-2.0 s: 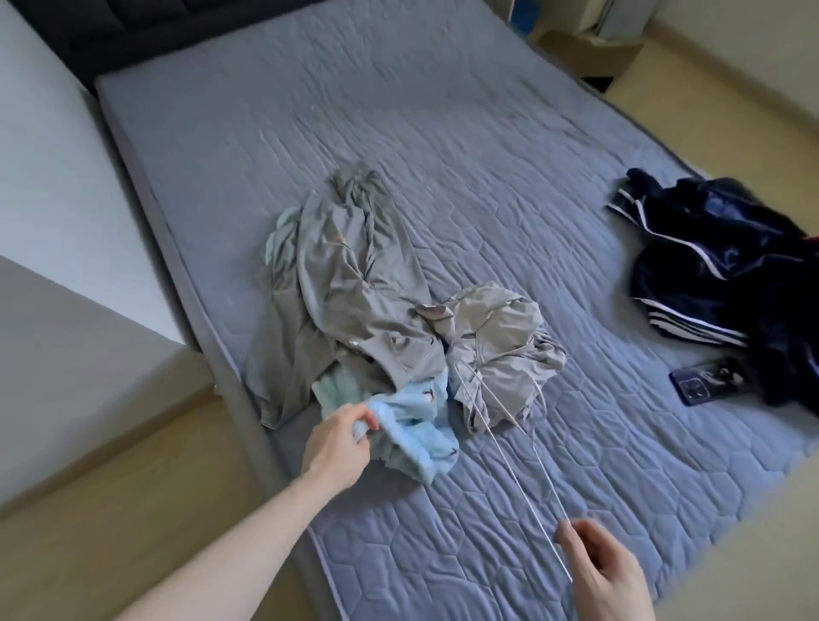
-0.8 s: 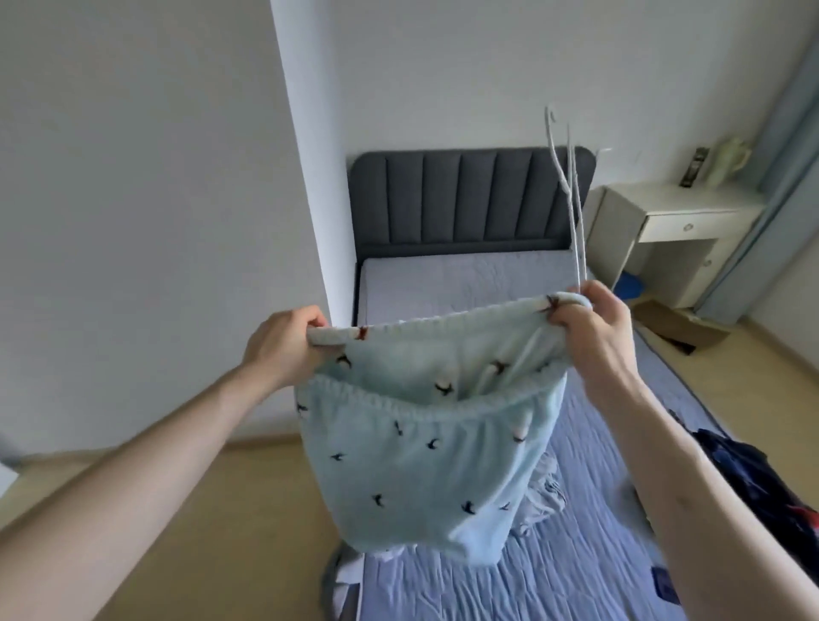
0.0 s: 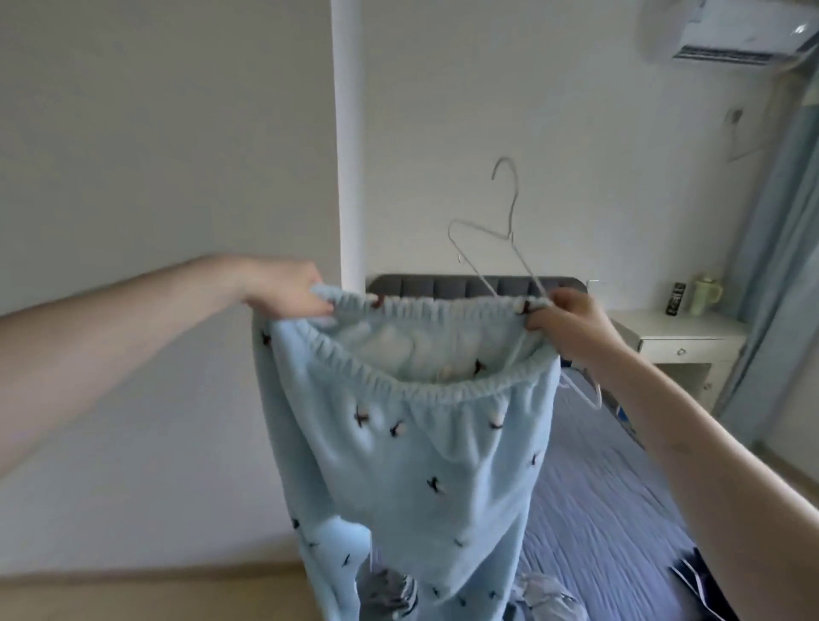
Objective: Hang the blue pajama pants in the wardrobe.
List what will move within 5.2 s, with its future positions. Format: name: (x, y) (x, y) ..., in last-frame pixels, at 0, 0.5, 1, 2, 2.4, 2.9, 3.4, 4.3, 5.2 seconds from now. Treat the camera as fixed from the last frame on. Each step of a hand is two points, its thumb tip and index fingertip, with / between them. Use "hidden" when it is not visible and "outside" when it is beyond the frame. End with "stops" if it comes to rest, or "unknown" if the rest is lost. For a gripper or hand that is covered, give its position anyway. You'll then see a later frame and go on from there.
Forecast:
light blue patterned pajama pants: (416, 455) (273, 592) outside outside outside outside outside (179, 579) outside
white wire hanger: (514, 269) (383, 459) (240, 586) (178, 572) (180, 495) (137, 471) (76, 469) (145, 466) outside
left hand: (327, 306)/(299, 314) (238, 404)/(246, 419) (109, 521)/(98, 533) (82, 533)/(117, 529) (85, 480)/(97, 492) (66, 431)/(94, 432) outside (87, 473)/(80, 505) outside
right hand: (527, 322)/(527, 318) (434, 478)/(434, 505) (320, 574)/(319, 608) (239, 589)/outside (370, 546)/(337, 565) (238, 567)/outside (312, 542)/(302, 568) (276, 477)/(281, 444) (31, 572)/(33, 586)

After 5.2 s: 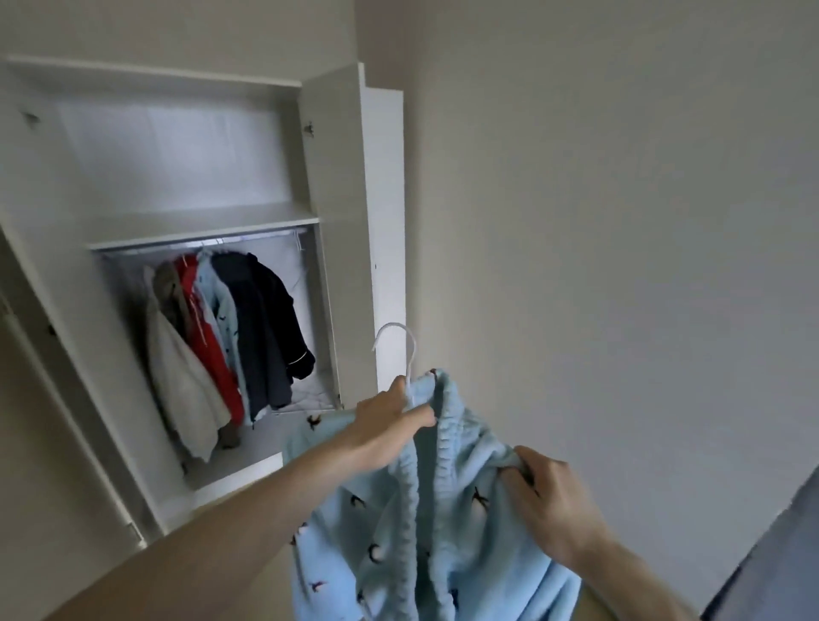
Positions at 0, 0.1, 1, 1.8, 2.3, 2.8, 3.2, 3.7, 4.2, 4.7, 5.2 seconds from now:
light blue patterned pajama pants: (429, 519) (406, 497) (318, 392) (325, 332) (313, 326) (312, 331) (308, 328) (285, 326) (282, 323) (284, 333) (288, 333)
white wire hanger: (409, 391) (379, 380) (288, 296) (309, 253) (296, 249) (297, 254) (288, 253) (266, 250) hidden hidden hidden
left hand: (434, 410)/(418, 409) (425, 396)/(395, 382) (293, 311)/(290, 306) (254, 267)/(256, 254) (254, 286)/(255, 278) (267, 281)/(275, 270) (257, 287)/(257, 290) (241, 291)/(241, 293) (242, 292)/(243, 292) (244, 294)/(247, 293) (245, 291)/(257, 282)
right hand: (513, 476)/(511, 488) (475, 453)/(478, 464) (324, 327)/(328, 340) (326, 283)/(325, 289) (305, 279)/(304, 285) (307, 282)/(306, 285) (301, 277)/(300, 281) (278, 273)/(276, 276) (267, 261)/(268, 266) (262, 274)/(264, 278) (283, 276)/(285, 274)

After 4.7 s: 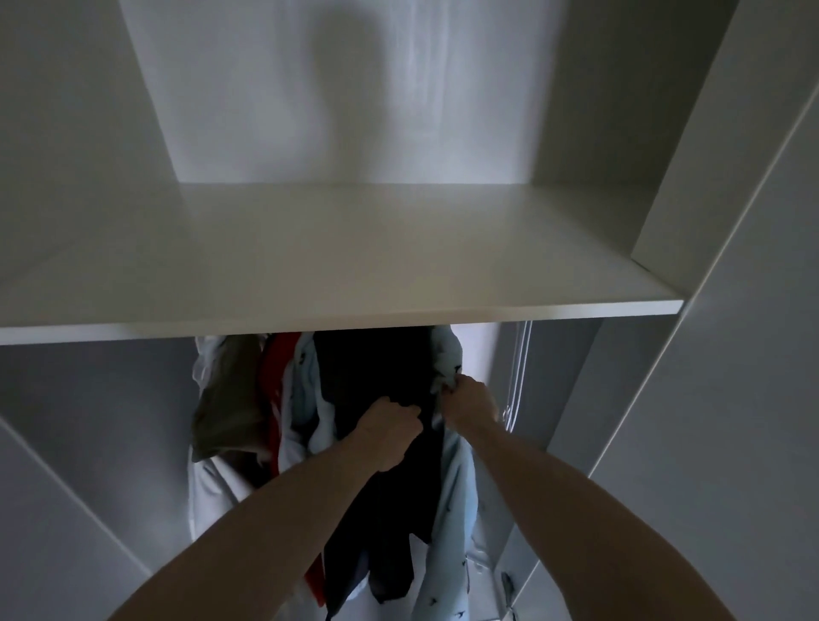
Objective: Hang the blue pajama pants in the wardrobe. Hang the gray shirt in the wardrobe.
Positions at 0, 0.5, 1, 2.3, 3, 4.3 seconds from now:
white wire hanger: (517, 371) (517, 371) (530, 378) (519, 408) outside hidden
left hand: (398, 438)/(406, 428) (401, 446)/(434, 418) (411, 424)/(434, 404) (447, 481)/(462, 462) outside unknown
right hand: (450, 389)/(450, 392) (503, 422)/(508, 412) (514, 412)/(525, 405) (547, 502)/(541, 532) unknown

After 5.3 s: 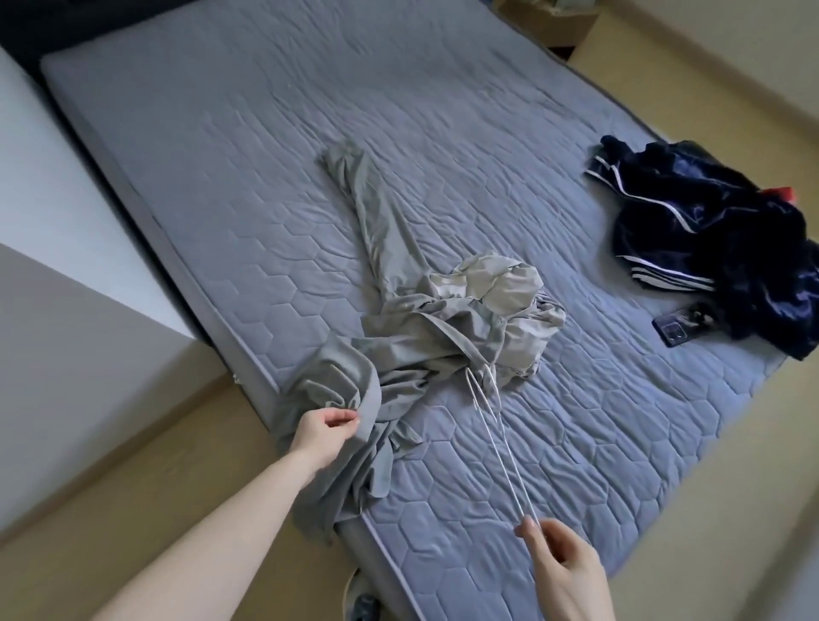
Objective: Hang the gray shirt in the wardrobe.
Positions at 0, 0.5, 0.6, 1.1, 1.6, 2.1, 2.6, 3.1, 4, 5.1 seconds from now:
gray button-up shirt: (377, 359) (361, 481) (337, 507) outside outside (282, 618) outside outside outside outside
white wire hanger: (502, 442) (563, 566) (573, 563) outside hidden hidden hidden hidden hidden hidden
left hand: (355, 421)/(359, 422) outside unknown
right hand: (522, 522)/(515, 543) outside outside outside unknown

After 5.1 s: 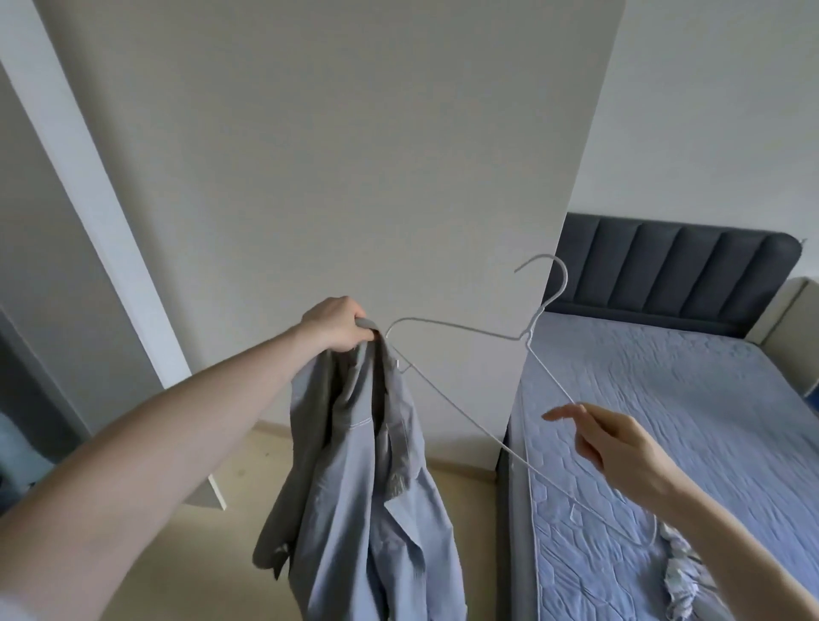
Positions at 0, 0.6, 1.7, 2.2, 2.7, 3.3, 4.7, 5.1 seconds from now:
gray button-up shirt: (365, 487) (349, 431) (397, 446) (396, 425) (403, 391) (401, 414) (402, 401) (252, 398)
white wire hanger: (514, 378) (463, 391) (467, 372) (465, 366) (464, 318) (418, 337) (349, 284) (175, 293)
left hand: (371, 334)/(355, 338) (364, 319)/(348, 310) (426, 306)/(429, 310) (428, 312)/(450, 328) (424, 261)/(417, 269) (376, 281)/(378, 281) (342, 292)/(332, 309) (234, 350)/(176, 326)
right hand: (577, 403)/(548, 418) (533, 401)/(508, 411) (531, 395)/(515, 398) (520, 398)/(509, 395) (538, 422)/(524, 414) (545, 373)/(543, 379) (438, 323)/(457, 337) (289, 344)/(306, 358)

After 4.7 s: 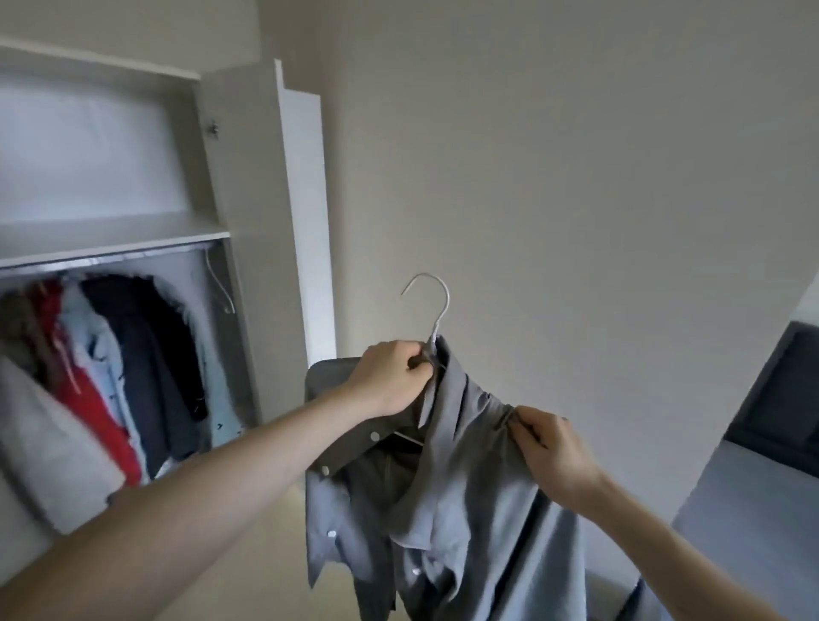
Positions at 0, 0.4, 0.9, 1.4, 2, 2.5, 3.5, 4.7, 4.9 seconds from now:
gray button-up shirt: (448, 493) (335, 438) (236, 399) (221, 349) (214, 331) (205, 334) (196, 339) (196, 332) (196, 332)
white wire hanger: (431, 359) (301, 329) (221, 296) (217, 267) (197, 263) (179, 258) hidden hidden hidden
white wire hanger: (220, 282) (220, 282) (220, 282) (220, 282) (220, 282) (220, 282) (220, 282) (202, 289) (197, 284)
left hand: (423, 365)/(408, 378) (322, 388)/(296, 354) (186, 337)/(186, 334) (131, 283)/(132, 278) (92, 256)/(85, 239) (84, 272)/(80, 241) (80, 264)/(86, 236) stops
right hand: (515, 423)/(530, 446) (371, 395)/(379, 413) (265, 356)/(252, 365) (244, 312)/(234, 315) (219, 296)/(214, 298) (201, 286)/(198, 289) (160, 284)/(157, 288) (204, 294)/(209, 296) (201, 290)/(200, 296)

